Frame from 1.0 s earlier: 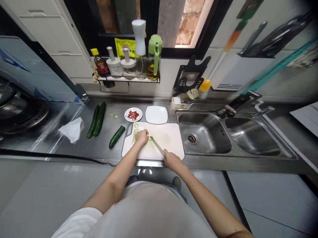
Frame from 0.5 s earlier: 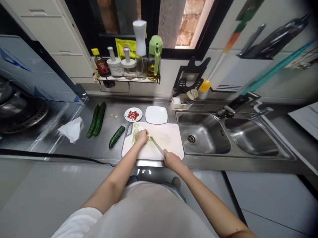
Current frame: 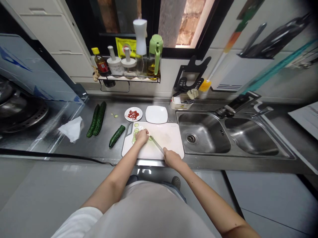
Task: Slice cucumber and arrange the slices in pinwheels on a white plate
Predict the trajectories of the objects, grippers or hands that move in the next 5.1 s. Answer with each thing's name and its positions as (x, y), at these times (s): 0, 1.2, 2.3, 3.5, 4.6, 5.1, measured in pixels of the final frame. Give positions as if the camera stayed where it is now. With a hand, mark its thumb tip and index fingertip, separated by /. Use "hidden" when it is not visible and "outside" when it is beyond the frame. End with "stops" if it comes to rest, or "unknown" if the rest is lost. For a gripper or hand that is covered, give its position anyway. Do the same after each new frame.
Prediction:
kitchen knife with black handle: (160, 148) (167, 144) stops
thin round cucumber slice: (151, 139) (151, 137) (140, 143) (134, 144) stops
left hand: (148, 135)/(148, 134) (148, 135)/(148, 134) (139, 142)/(138, 142) (135, 130)/(134, 128) (137, 126)/(136, 123) (139, 127)/(137, 124)
right hand: (167, 156)/(164, 153) (172, 151)/(172, 151) stops

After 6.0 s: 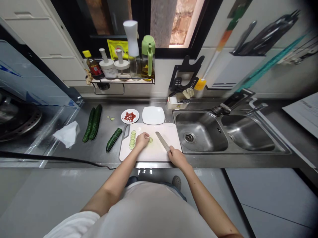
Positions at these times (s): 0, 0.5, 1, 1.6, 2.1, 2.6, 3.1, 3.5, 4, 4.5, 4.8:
kitchen knife with black handle: (164, 144) (163, 151) (162, 152) (161, 150) (161, 149) (161, 148) stops
right hand: (170, 152)/(169, 151) (169, 158)/(169, 158) (169, 159)/(168, 158) (167, 157)/(166, 155) (167, 156)/(166, 155) (167, 155)/(166, 154) (170, 153)/(166, 151) stops

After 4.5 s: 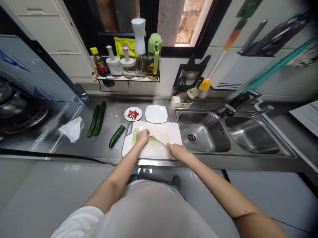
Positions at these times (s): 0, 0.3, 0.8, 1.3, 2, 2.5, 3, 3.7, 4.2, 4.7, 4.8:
kitchen knife with black handle: (163, 144) (164, 145) (167, 149) (166, 151) (166, 150) (166, 149) (177, 145) (177, 140) (175, 138) (173, 141) (173, 141)
thin round cucumber slice: (153, 138) (152, 138) (153, 138) (153, 138) (144, 146) (134, 147) (134, 147) hidden hidden hidden hidden
left hand: (150, 136)/(149, 134) (150, 136)/(149, 134) (151, 137)/(150, 135) (151, 137)/(151, 137) (142, 146)/(143, 144) (132, 146)/(132, 144) (130, 146)/(131, 144) (144, 132)/(143, 129) (147, 123)/(145, 120) (147, 122)/(147, 121) (147, 122)/(147, 121)
right hand: (172, 150)/(169, 148) (172, 151)/(169, 150) (175, 157)/(173, 156) (173, 160)/(172, 159) (173, 159)/(172, 160) (172, 157)/(172, 158) (178, 147)/(178, 148) (178, 143)/(181, 141) (175, 137)/(178, 135) (164, 121)/(164, 123) (164, 121)/(164, 123)

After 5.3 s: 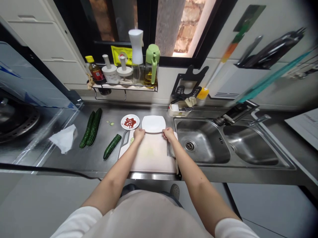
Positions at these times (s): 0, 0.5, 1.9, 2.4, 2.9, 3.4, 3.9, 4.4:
white square plate: (154, 124) (154, 137) (150, 153) stops
left hand: (144, 131)/(144, 131) (142, 146)/(140, 145) (139, 163)/(136, 162) (139, 162)/(137, 161) (138, 162)/(136, 160) (127, 159)/(125, 156) (128, 159)/(127, 157) (130, 156)/(129, 155)
right hand: (161, 130)/(163, 130) (165, 144)/(169, 144) (161, 163)/(164, 162) (161, 161)/(164, 161) unknown

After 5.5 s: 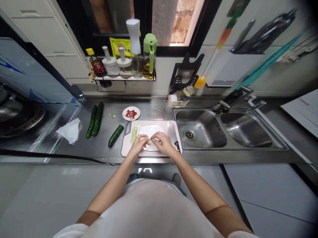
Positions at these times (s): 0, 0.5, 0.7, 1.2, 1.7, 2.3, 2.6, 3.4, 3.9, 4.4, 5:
thin round cucumber slice: (149, 140) (150, 137) (151, 138) (152, 134) (151, 128) stops
left hand: (149, 137)/(147, 137) (151, 138)/(148, 133) (152, 137)/(150, 133) (152, 135)/(151, 131) (150, 130)/(150, 125) (150, 129)/(150, 126) (150, 129)/(151, 127) (149, 128)/(151, 126) (150, 128)/(151, 127) (150, 128)/(151, 126) (146, 128)/(148, 126)
right hand: (153, 139)/(151, 140) (153, 140)/(152, 141) (154, 139)/(153, 140) (154, 137)/(153, 139) (154, 130)/(154, 131) stops

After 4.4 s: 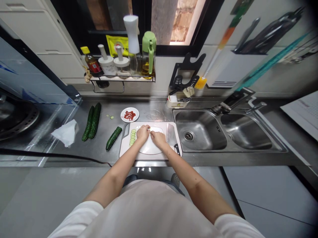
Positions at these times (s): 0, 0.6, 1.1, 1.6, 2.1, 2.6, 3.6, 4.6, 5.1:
thin round cucumber slice: (131, 144) (131, 144) (131, 144) (131, 144) (131, 145) (132, 144) (145, 142) (148, 140) (150, 137)
left hand: (148, 130)/(150, 128) (145, 130)/(147, 128) (130, 142)/(130, 140) (130, 146)/(128, 145) (131, 146)/(129, 145) (132, 144)/(131, 144) (143, 138)/(148, 144) (147, 141)/(146, 138) (149, 138)/(147, 136)
right hand: (152, 134)/(151, 134) (153, 133)/(153, 133) (156, 141)/(154, 140) (155, 145)/(153, 144) (154, 147)/(152, 146) (155, 146)/(153, 146) (148, 140)/(147, 141) (150, 139)/(151, 141) (151, 137)/(153, 138)

